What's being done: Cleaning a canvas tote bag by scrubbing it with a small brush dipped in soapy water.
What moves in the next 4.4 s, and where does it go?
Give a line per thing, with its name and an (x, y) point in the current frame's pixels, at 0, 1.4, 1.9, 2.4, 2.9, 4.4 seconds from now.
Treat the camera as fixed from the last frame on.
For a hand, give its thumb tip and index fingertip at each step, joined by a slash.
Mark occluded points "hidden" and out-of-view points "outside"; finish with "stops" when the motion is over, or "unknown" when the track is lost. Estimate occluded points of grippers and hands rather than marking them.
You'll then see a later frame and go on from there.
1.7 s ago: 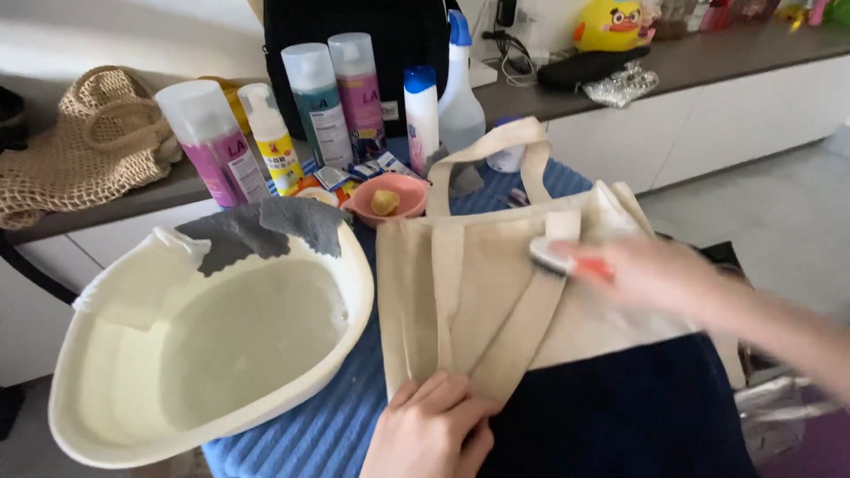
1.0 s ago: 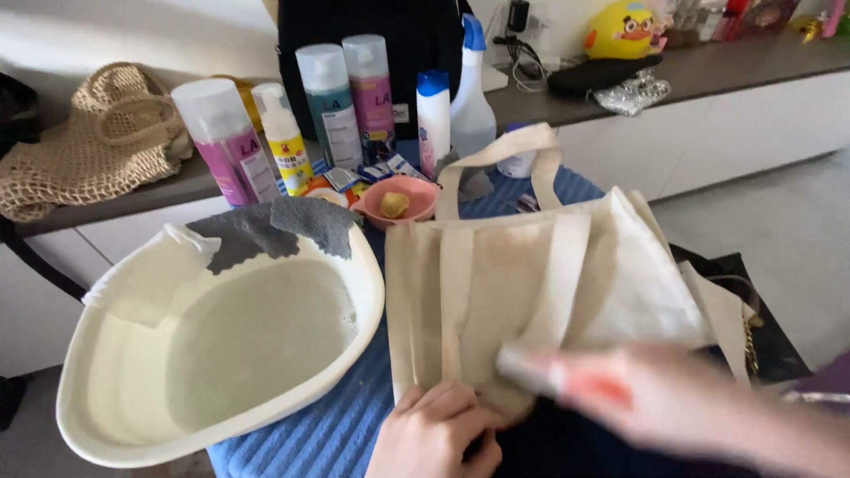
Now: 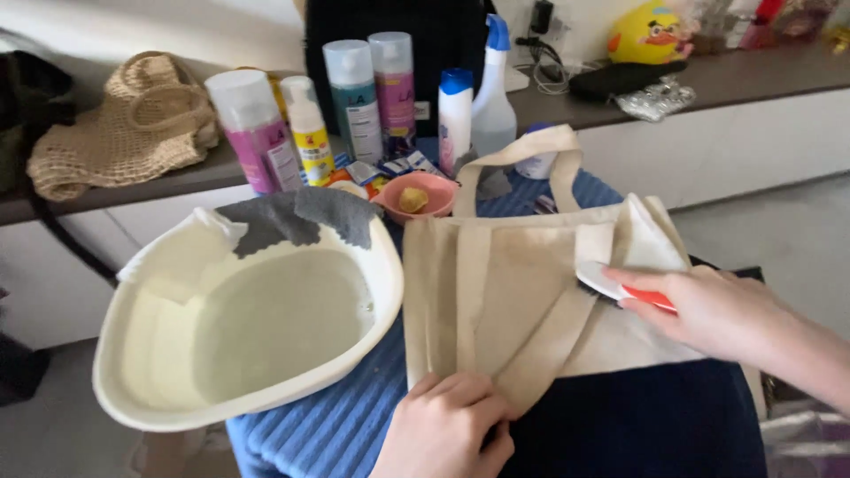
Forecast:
white scrub brush with red handle: (622, 288) (246, 274) (226, 293) (548, 168) (605, 310) (603, 244)
left hand: (502, 429)/(505, 421) (572, 364)/(546, 359) (577, 355)/(548, 349) (573, 371)/(548, 352) (591, 403)/(556, 377) (590, 398)/(557, 381)
right hand: (626, 309)/(599, 272) (275, 276)/(275, 262) (255, 292)/(263, 283) (561, 191)/(539, 171) (611, 318)/(597, 310) (617, 262)/(595, 245)

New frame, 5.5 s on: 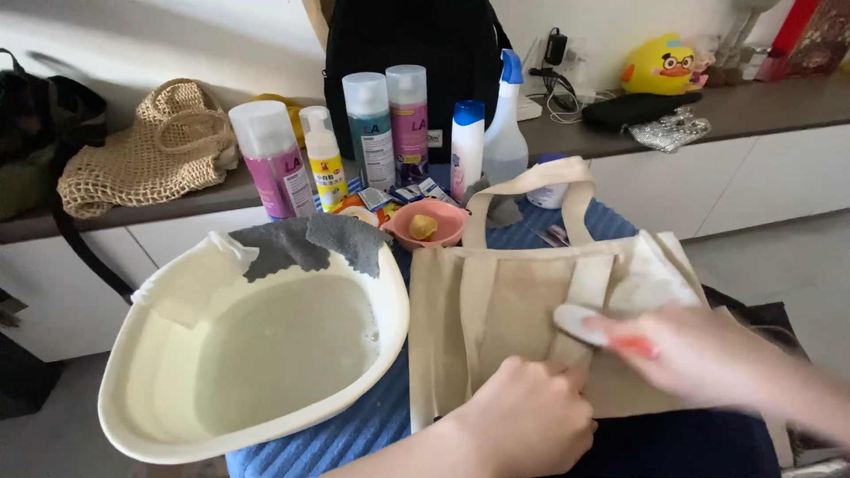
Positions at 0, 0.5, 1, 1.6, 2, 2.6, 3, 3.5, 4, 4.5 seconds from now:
white scrub brush with red handle: (600, 332) (617, 318) (318, 301) (311, 323) (320, 356) (291, 312) (318, 316) (608, 243) (822, 286) (727, 377)
cream and navy canvas tote bag: (574, 378) (571, 372) (564, 364) (568, 367) (580, 377) (588, 387) (594, 389) (592, 391) (589, 380) (584, 383)
left hand: (588, 426)/(568, 427) (593, 430)/(572, 419) (589, 415)/(559, 399) (587, 407)/(554, 388) (592, 418)/(553, 395) (580, 408)/(580, 408) (589, 375)/(594, 386) (567, 303)/(541, 281) (555, 301)/(536, 296) (601, 329)/(577, 324)
right hand: (609, 335)/(593, 330) (620, 338)/(607, 334) (338, 288)/(351, 286) (314, 300)/(336, 306) (343, 328)/(364, 333) (320, 319)/(322, 315) (337, 300)/(347, 326) (593, 316)/(622, 311) (761, 332)/(777, 334) (684, 437)/(708, 434)

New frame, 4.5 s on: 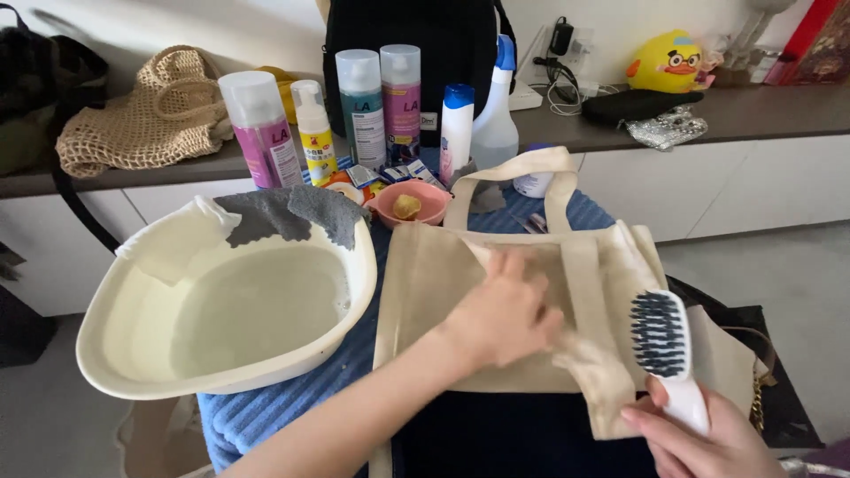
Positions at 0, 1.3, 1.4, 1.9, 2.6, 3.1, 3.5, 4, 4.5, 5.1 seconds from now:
white scrub brush with red handle: (671, 361) (680, 249) (679, 244) (518, 260) (498, 301) (491, 293) (500, 254) (495, 260) (482, 262) (494, 244)
cream and navy canvas tote bag: (538, 358) (540, 356) (538, 354) (535, 358) (536, 355) (538, 354) (535, 352) (534, 355) (535, 350) (528, 345)
left hand: (555, 308)/(537, 303) (481, 239)/(483, 250) (480, 250)/(484, 254) (466, 254)/(479, 254) (459, 248)/(468, 251) (459, 246)/(467, 253) (448, 238)/(455, 248) (443, 237)/(452, 248) (449, 244)/(453, 251) (435, 211)/(452, 263)
right hand: (625, 414)/(648, 412) (655, 299)/(691, 295) (660, 286)/(696, 281) (529, 289)/(513, 258) (513, 299)/(492, 287) (510, 298)/(492, 290) (508, 264)/(494, 253) (506, 270)/(494, 256) (503, 267)/(491, 251) (509, 254)/(493, 232)

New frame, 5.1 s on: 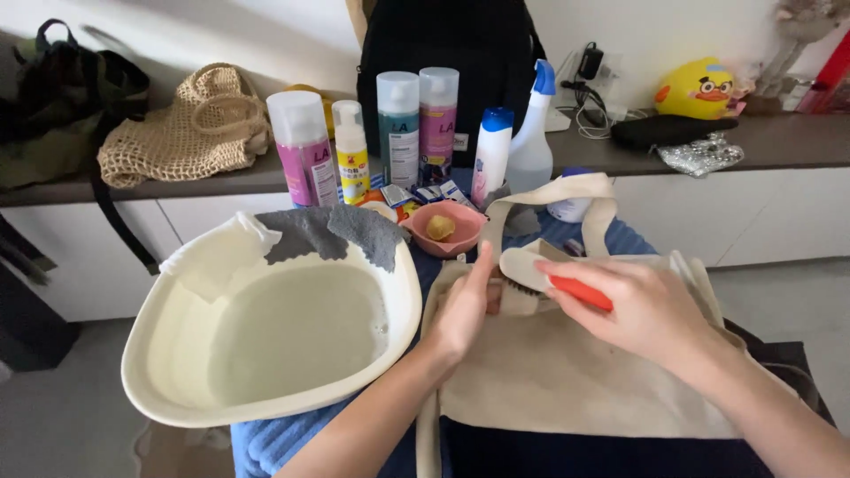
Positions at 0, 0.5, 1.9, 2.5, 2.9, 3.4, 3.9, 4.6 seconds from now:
white scrub brush with red handle: (546, 278) (581, 262) (355, 268) (287, 241) (281, 248) (425, 222) (536, 271) (496, 265)
left hand: (486, 240)/(500, 295) (499, 246)/(530, 286) (485, 276)/(514, 293) (516, 289)/(501, 302) (511, 282)/(508, 290) (500, 272)/(509, 278) (484, 260)/(492, 270) (472, 264)/(484, 266)
right hand: (562, 288)/(546, 265) (587, 284)/(575, 259) (402, 281)/(357, 260) (311, 244)/(298, 234) (317, 271)/(319, 261) (447, 239)/(422, 219) (550, 304)/(542, 273) (501, 284)/(496, 269)

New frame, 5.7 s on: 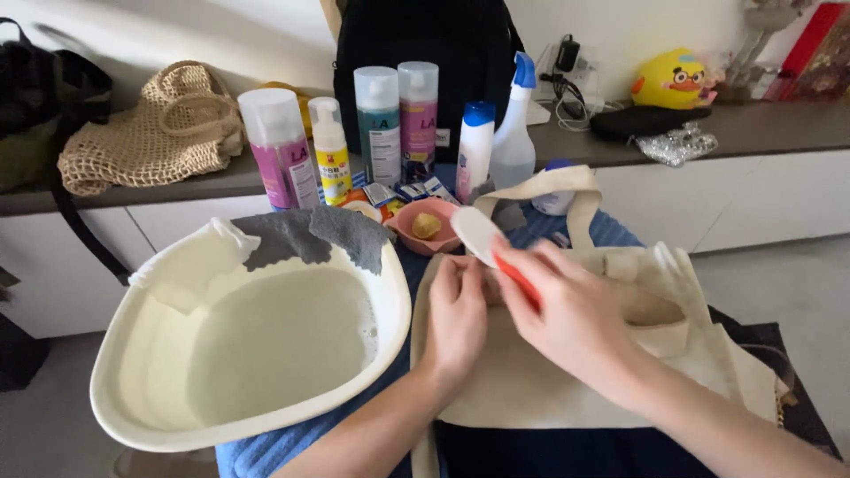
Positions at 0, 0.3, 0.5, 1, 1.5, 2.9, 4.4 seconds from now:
white scrub brush with red handle: (494, 252) (538, 293) (512, 264) (536, 238) (574, 219) (572, 296) (291, 317)
left hand: (470, 255)/(484, 266) (479, 262)/(488, 270) (470, 262)/(480, 272) (498, 279)/(505, 283) (521, 279)/(526, 307) (508, 355)/(527, 361) (488, 328)/(498, 306)
right hand: (496, 273)/(491, 260) (549, 323)/(536, 287) (525, 293)/(516, 267) (546, 265)/(545, 236) (584, 263)/(591, 252) (589, 318)/(573, 296) (299, 305)/(300, 307)

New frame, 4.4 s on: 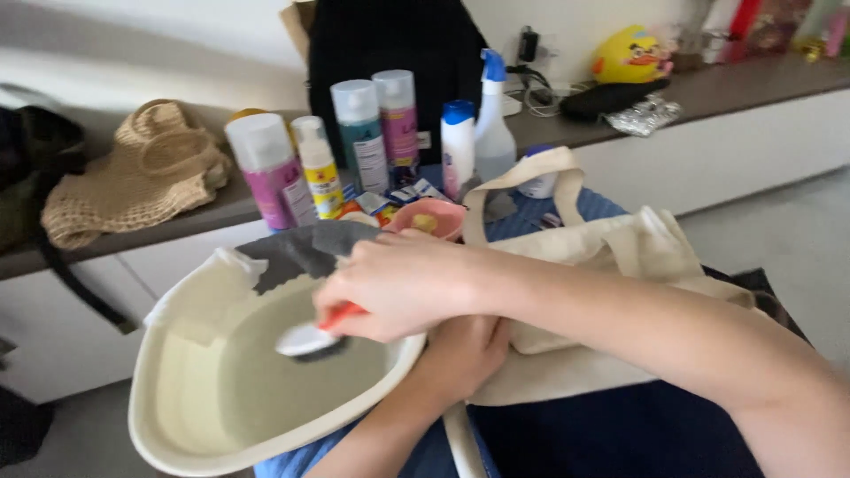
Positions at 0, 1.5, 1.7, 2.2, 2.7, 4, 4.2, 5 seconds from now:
white scrub brush with red handle: (321, 332) (561, 328) (646, 323) (660, 326) (651, 326) (640, 308) (627, 326) (683, 317)
left hand: (507, 315)/(512, 293) (504, 320)/(506, 323) stops
right hand: (329, 318)/(327, 322) (593, 340)/(575, 328) (668, 335)/(644, 330) (681, 339)/(654, 331) (680, 342)/(644, 331) (672, 329)/(681, 331) (656, 342)/(639, 334) (713, 337)/(703, 334)

